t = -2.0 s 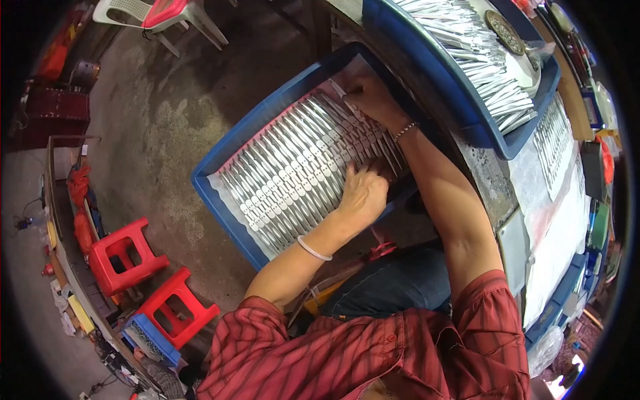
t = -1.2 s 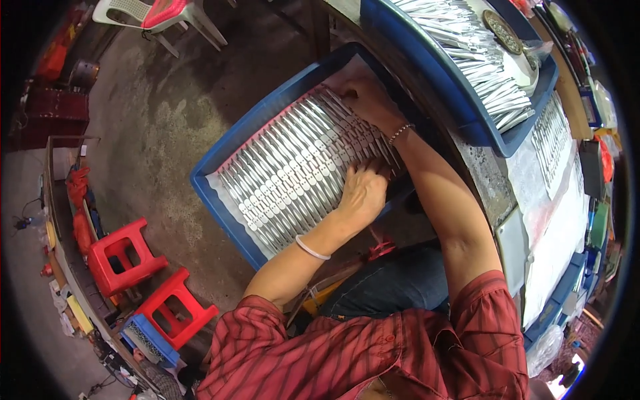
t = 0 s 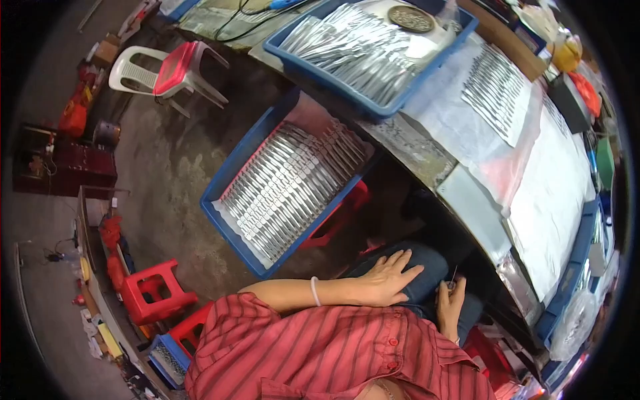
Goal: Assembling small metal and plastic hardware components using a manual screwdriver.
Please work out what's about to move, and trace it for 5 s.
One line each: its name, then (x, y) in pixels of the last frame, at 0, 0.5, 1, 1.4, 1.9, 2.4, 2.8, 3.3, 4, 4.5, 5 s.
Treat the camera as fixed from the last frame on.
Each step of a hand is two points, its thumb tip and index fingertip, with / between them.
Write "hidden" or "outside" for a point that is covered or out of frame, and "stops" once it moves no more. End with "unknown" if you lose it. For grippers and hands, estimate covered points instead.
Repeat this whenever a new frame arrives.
silver drafting compass: hidden hidden (511, 63) (513, 66) (490, 204) (425, 285) (429, 274) stops
small screwdriver with gray and yellow handle: (452, 283) (441, 285) (430, 282) (437, 283) (447, 284) (458, 285) (460, 278) (450, 292) (450, 293) (451, 290) (447, 287)
left hand: (405, 294)/(420, 264) (479, 197)/(489, 188) (497, 61)/(502, 61) (496, 59)/(501, 61) (492, 192)/(493, 186) (421, 287)/(421, 293) (425, 276)/(425, 287) (431, 275)/(430, 286) (429, 278)/(423, 284) (429, 277)/(422, 284) (426, 277)/(419, 277)
right hand: (443, 285)/(451, 278) (429, 283)/(441, 263) (426, 277)/(426, 273) (430, 279)/(427, 278) (438, 284)/(445, 268) (453, 271)/(447, 264) (451, 280)/(454, 270) (450, 314)/(459, 294) (459, 298)/(451, 292) (460, 296)/(456, 287) (453, 291)/(448, 285)

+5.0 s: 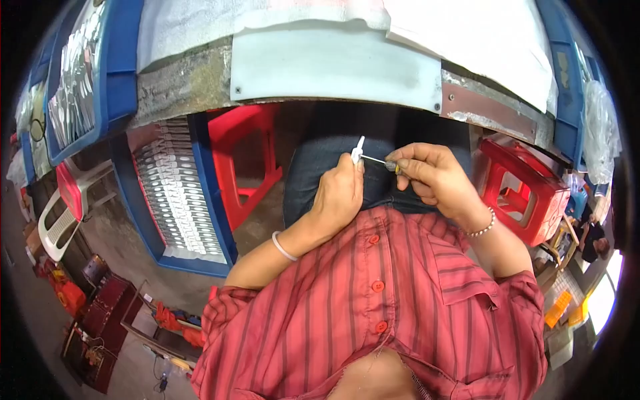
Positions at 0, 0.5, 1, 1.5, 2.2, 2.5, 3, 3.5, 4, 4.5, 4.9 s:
small screwdriver with gray and yellow handle: (392, 166) (389, 161) (380, 158) (380, 153) (389, 168) (395, 163) (385, 163) (392, 158) (387, 167) (397, 160) (386, 163)
right hand: (404, 168)/(393, 161) (394, 164)/(388, 158) (385, 169)/(375, 155) (387, 167)/(372, 148) (407, 190)/(393, 168) (408, 173)/(392, 158) (398, 172)/(379, 147) (390, 174)/(379, 158) (410, 190)/(389, 165) (398, 157)/(388, 154) (399, 179)/(375, 152)

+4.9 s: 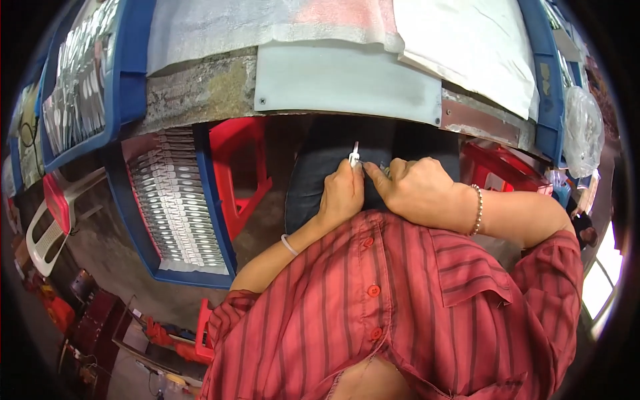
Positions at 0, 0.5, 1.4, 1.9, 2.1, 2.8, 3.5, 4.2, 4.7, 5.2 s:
silver drafting compass: (354, 162) (356, 163) (353, 162) (353, 163) (353, 164) (350, 161) (352, 159) (354, 157) (349, 183) (347, 184)
small screwdriver with gray and yellow handle: (384, 171) (386, 171) (394, 180) (391, 178) (393, 169) (382, 170) (384, 170) (382, 165) (387, 176) (387, 176)
right hand: (397, 185)/(373, 162) (396, 183)/(377, 162) (408, 192)/(393, 170) (407, 196)/(393, 175) (403, 174)/(393, 162) (392, 191)/(374, 169) (385, 181)/(371, 164) (385, 173)/(371, 156) (351, 210)/(348, 210) (341, 209)/(353, 219)

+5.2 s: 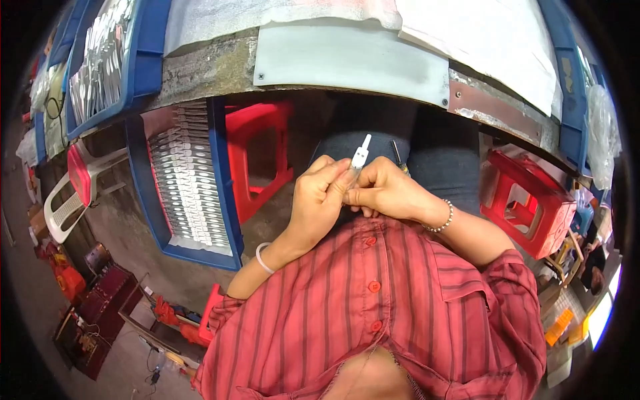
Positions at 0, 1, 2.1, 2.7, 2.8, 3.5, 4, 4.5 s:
silver drafting compass: (355, 171) (347, 169) (339, 179) (334, 175) (333, 178) (322, 179) (318, 172) (304, 181)
left hand: (351, 173)/(354, 167) (340, 170)/(344, 162) (333, 184)/(336, 176) (327, 178)/(330, 170) (326, 182)/(327, 175) (313, 170)/(339, 177) (317, 165)/(333, 166) (289, 182)/(317, 187)
right hand: (347, 197)/(359, 209) (336, 190)/(345, 204) (332, 203)/(342, 216) (325, 196)/(334, 208) (325, 202)/(334, 213) (323, 193)/(322, 205) (321, 193)/(327, 205) (335, 196)/(337, 206)

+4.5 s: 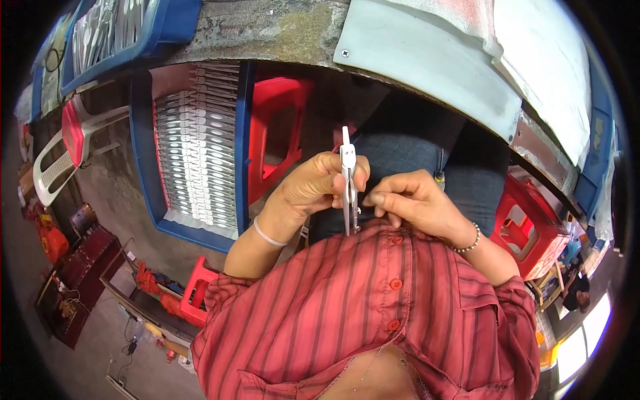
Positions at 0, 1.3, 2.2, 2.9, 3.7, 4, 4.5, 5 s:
silver drafting compass: (350, 180) (400, 174) (408, 180) (395, 222) (400, 183) (400, 179) (402, 179) (402, 172)
small screwdriver with gray and yellow handle: (440, 176) (454, 166) (457, 176) (421, 168) (460, 204) (443, 197) (442, 198) (429, 185)
left hand: (336, 179)/(360, 187) (402, 166)/(412, 184) (408, 167)/(418, 193) (404, 204)/(405, 228) (409, 183)/(413, 192) (410, 181)/(414, 190) (409, 184)/(410, 187) (405, 177)/(400, 178)
right hand: (376, 200)/(373, 210) (443, 175)/(444, 149) (459, 193)/(456, 166) (420, 178)/(406, 181) (461, 216)/(468, 189) (452, 225)/(452, 195) (446, 214)/(443, 190) (442, 202)/(436, 176)

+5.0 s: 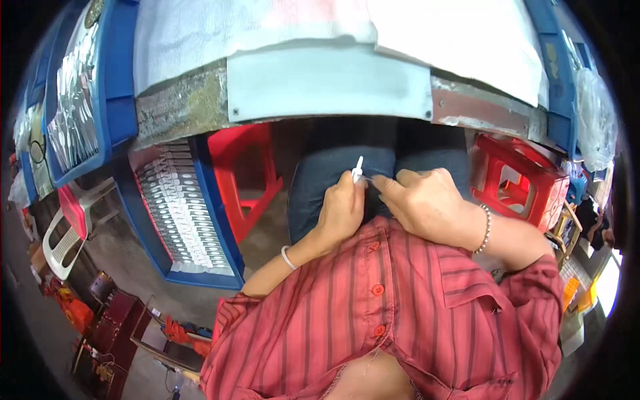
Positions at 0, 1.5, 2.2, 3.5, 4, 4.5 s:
silver drafting compass: (356, 177) (351, 178) (353, 181) (342, 178) (338, 171) (343, 168)
small screwdriver with gray and yellow handle: (378, 184) (398, 182) (389, 189) (382, 191) (378, 182) (380, 175)
left hand: (360, 182)/(357, 183) (358, 181)/(362, 188) (361, 183)/(365, 190) (347, 181)/(348, 185) (344, 172)/(342, 177) (348, 169)/(346, 175)
right hand: (395, 197)/(382, 174) (402, 190)/(392, 177) (409, 210)/(390, 189) (378, 186)/(373, 199) (362, 179)/(366, 192) (361, 178)/(376, 185)

